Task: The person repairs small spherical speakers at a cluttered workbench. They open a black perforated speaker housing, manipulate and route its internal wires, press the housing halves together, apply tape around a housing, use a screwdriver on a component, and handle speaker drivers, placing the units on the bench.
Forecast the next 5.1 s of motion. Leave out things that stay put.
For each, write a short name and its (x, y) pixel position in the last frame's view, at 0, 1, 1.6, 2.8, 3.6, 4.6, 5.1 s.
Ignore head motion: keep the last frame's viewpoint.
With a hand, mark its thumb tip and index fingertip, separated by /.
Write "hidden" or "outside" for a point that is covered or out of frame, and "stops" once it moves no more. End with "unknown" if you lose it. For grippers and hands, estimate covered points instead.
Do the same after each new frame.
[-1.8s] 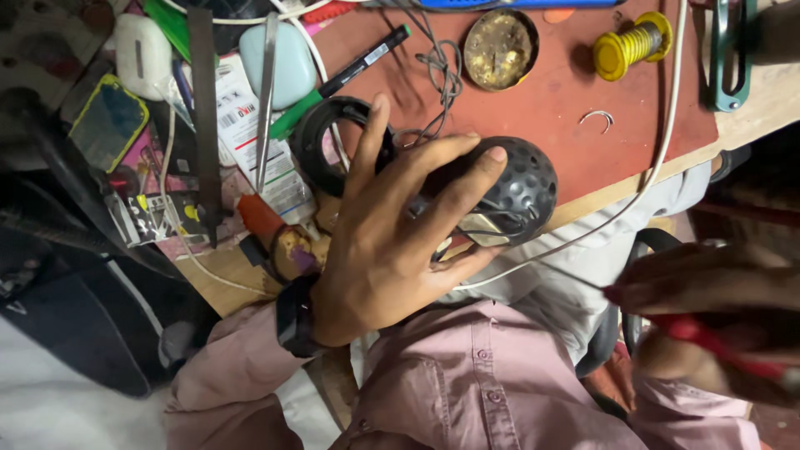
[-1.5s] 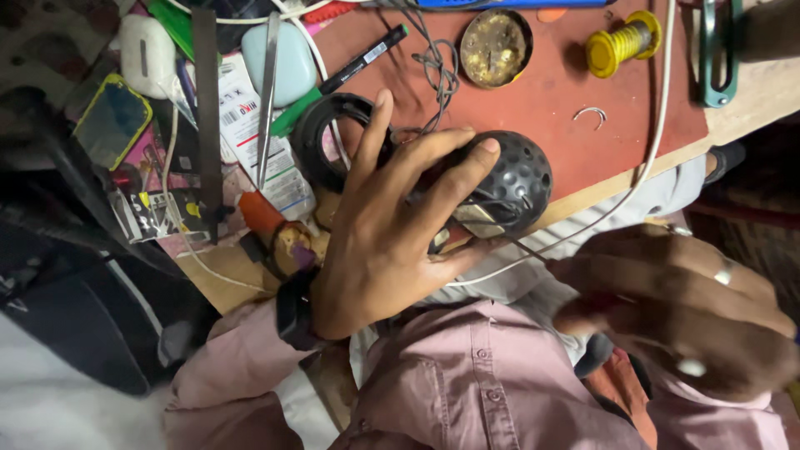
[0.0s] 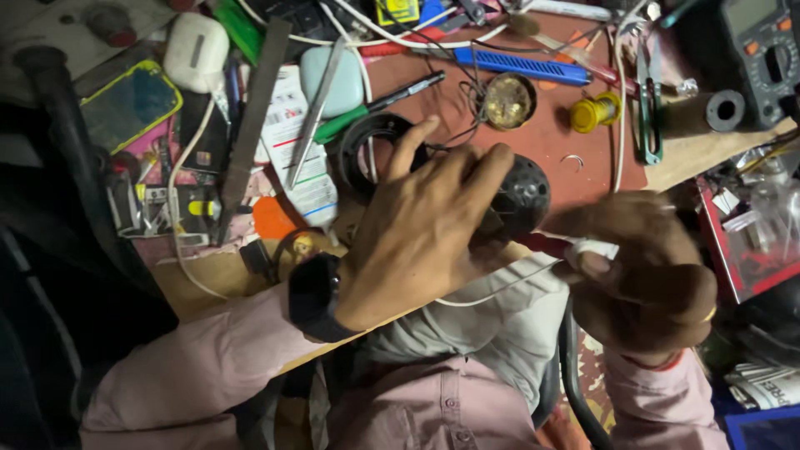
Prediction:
red screwdriver with white cap: (545, 244) (541, 250) (548, 249) (592, 175) (552, 167) (548, 177) (563, 173)
left hand: (544, 262)/(509, 145) (527, 250)/(513, 147) (521, 243)/(515, 143) (507, 229)/(490, 114) (470, 208)/(492, 109) (468, 213)/(491, 108) (478, 209)/(497, 111)
right hand: (556, 266)/(605, 262) (554, 280)/(595, 269) (559, 275)/(616, 268) (610, 158)/(624, 149) (580, 163)/(589, 154) (581, 151)/(594, 150) (572, 172)/(629, 154)

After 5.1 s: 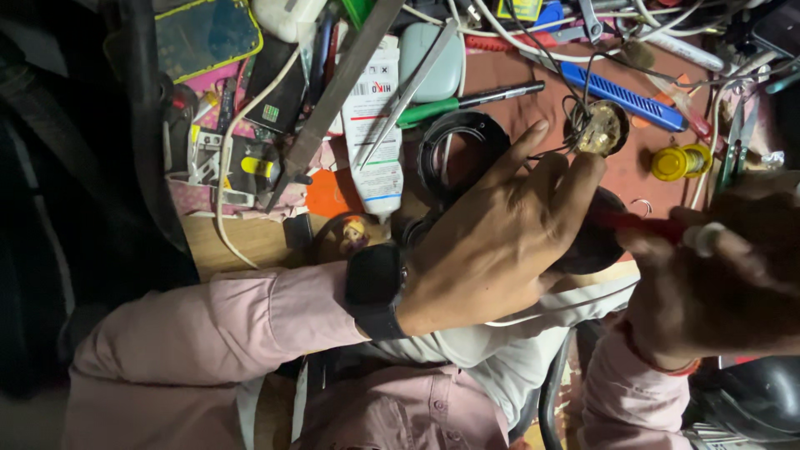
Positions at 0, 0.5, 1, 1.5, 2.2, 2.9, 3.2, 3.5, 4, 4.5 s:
red screwdriver with white cap: (631, 224) (633, 232) (632, 225) (792, 204) (678, 255) (728, 346) (720, 346) (723, 330) (710, 310) (609, 354)
black dimpled spherical speaker: (585, 230) (587, 233) (584, 235) (602, 237) (624, 257) (652, 290) (650, 291) (661, 278) (650, 241) (701, 255)
black dimpled housing half: hidden hidden hidden hidden hidden hidden hidden (530, 315) (531, 299) (557, 291)
left hand: (531, 241)/(585, 147) (553, 270)/(588, 155) (544, 272)/(575, 176) (584, 305)/(617, 166) (582, 322)/(643, 203) (606, 353)/(651, 220) (605, 355)/(656, 219) (615, 339)/(668, 199) (503, 345)/(552, 250) (522, 320)/(545, 249)
right hand: (644, 226)/(710, 221) (644, 219)/(690, 220) (658, 220)/(683, 227) outside/(777, 198) (580, 301)/(652, 206) (591, 338)/(692, 235) (585, 341)/(690, 234) (596, 322)/(710, 225) (627, 288)/(704, 210) (571, 332)/(582, 262)

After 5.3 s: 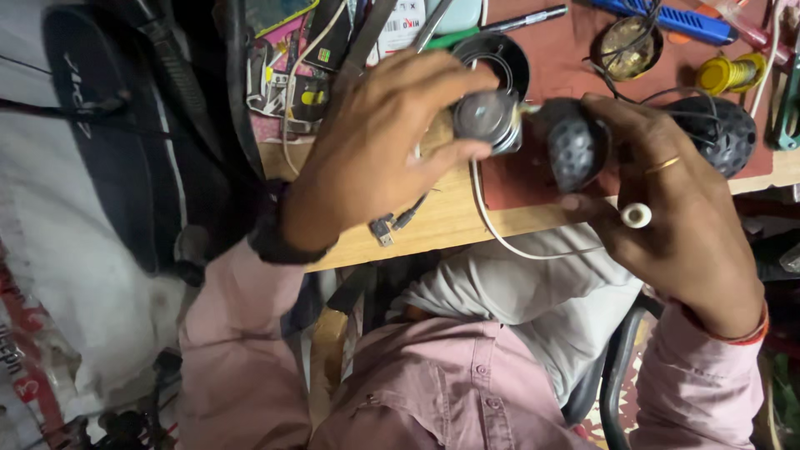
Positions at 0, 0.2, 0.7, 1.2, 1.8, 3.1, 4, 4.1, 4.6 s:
red screwdriver with white cap: (635, 215) (641, 192) (652, 164) (651, 157) (654, 157) (645, 189) (659, 236) (656, 231) (664, 214)
black dimpled housing half: (572, 146) (587, 119) (592, 94) (596, 87) (598, 87) (596, 104) (598, 148) (597, 144) (600, 124)
silver speaker driver: (486, 120) (496, 78) (486, 68) (488, 70) (494, 68) (500, 101) (516, 129) (515, 129) hidden
black plastic speaker ring: (489, 69) (489, 69) (489, 69) (489, 69) (489, 69) (505, 97) (513, 127) (511, 127) hidden
left hand: (481, 148)/(475, 87) (498, 101)/(497, 51) (481, 95)/(494, 28) (484, 97)/(487, 33) (491, 98)/(475, 40) (499, 124)/(501, 61) (498, 128)/(508, 102) (497, 134)/(509, 98) (540, 132)/(580, 60)
right hand: (574, 205)/(599, 100) (581, 186)/(619, 74) (589, 146)/(622, 45) (591, 132)/(630, 40) (593, 130)/(612, 46) (601, 169)/(620, 61) (601, 206)/(628, 112) (594, 203)/(626, 106) (614, 181)/(631, 81)

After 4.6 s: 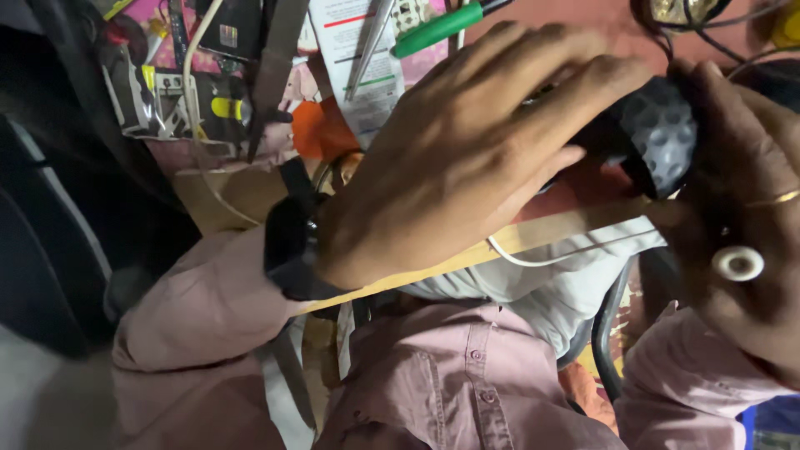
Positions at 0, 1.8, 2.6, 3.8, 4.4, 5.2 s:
red screwdriver with white cap: (736, 262) hidden hidden (602, 272) (608, 268) (593, 270)
black dimpled housing half: (650, 135) (608, 157) (613, 157) (627, 164) (637, 165) (630, 148)
left hand: (562, 141)/(639, 57) (531, 126)/(534, 119) (524, 150)/(535, 134) (521, 155)/(530, 136) (531, 160)/(537, 153) (509, 183)/(543, 176)
right hand: (660, 203)/(699, 74) (632, 200)/(632, 192) (640, 212)/(624, 200) (575, 196)/(587, 177) (569, 190)/(594, 177) (559, 199)/(585, 186)

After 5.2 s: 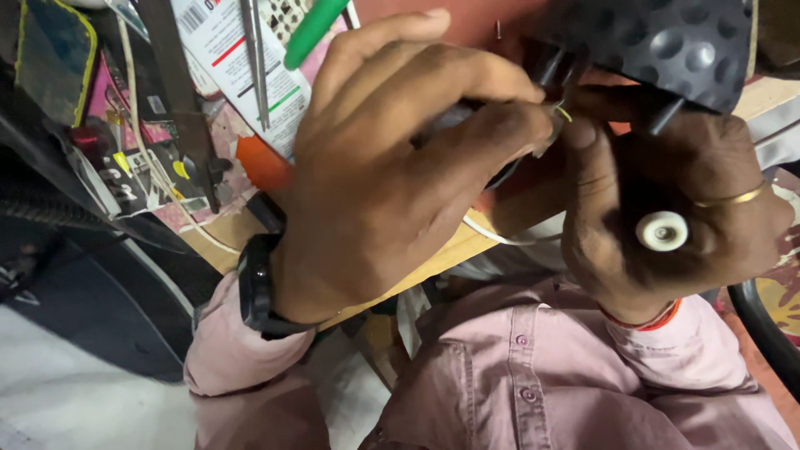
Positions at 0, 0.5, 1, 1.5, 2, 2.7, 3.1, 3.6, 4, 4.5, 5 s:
red screwdriver with white cap: (661, 231) (671, 228) (676, 239) (658, 236) (658, 241) (663, 263) (674, 263) (704, 280) (652, 262) (653, 238) (643, 239)
left hand: (486, 150)/(522, 131) (523, 127)/(558, 104) (525, 118)/(540, 109) (546, 120)/(550, 116) (531, 113)/(535, 109) (509, 118)/(517, 95) (501, 114)/(501, 83) (507, 107)/(493, 61) (505, 128)/(482, 64) (506, 130)/(486, 68) (509, 130)/(483, 79)
right hand: (592, 140)/(625, 113) (597, 135)/(635, 118) (588, 150)/(623, 132) (584, 135)/(621, 121) (576, 154)/(609, 134) (580, 168)/(603, 151) (545, 160)/(541, 124) (600, 178)/(618, 143) (601, 166)/(606, 119) (638, 144)/(605, 98) (641, 146)/(606, 102)

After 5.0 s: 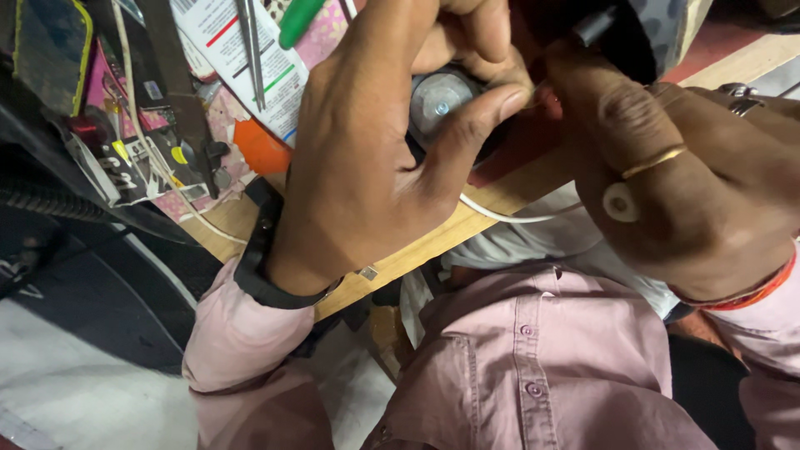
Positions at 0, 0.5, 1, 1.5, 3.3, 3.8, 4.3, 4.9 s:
red screwdriver with white cap: (621, 202) (768, 251) hidden hidden hidden hidden hidden hidden
left hand: (488, 96)/(462, 48) (516, 99)/(516, 54) (535, 72)/(541, 27) (497, 69)/(467, 18) outside outside unknown
right hand: (618, 114)/(582, 72) (703, 140)/(680, 111) (725, 125)/(708, 96) outside/(794, 153) unknown

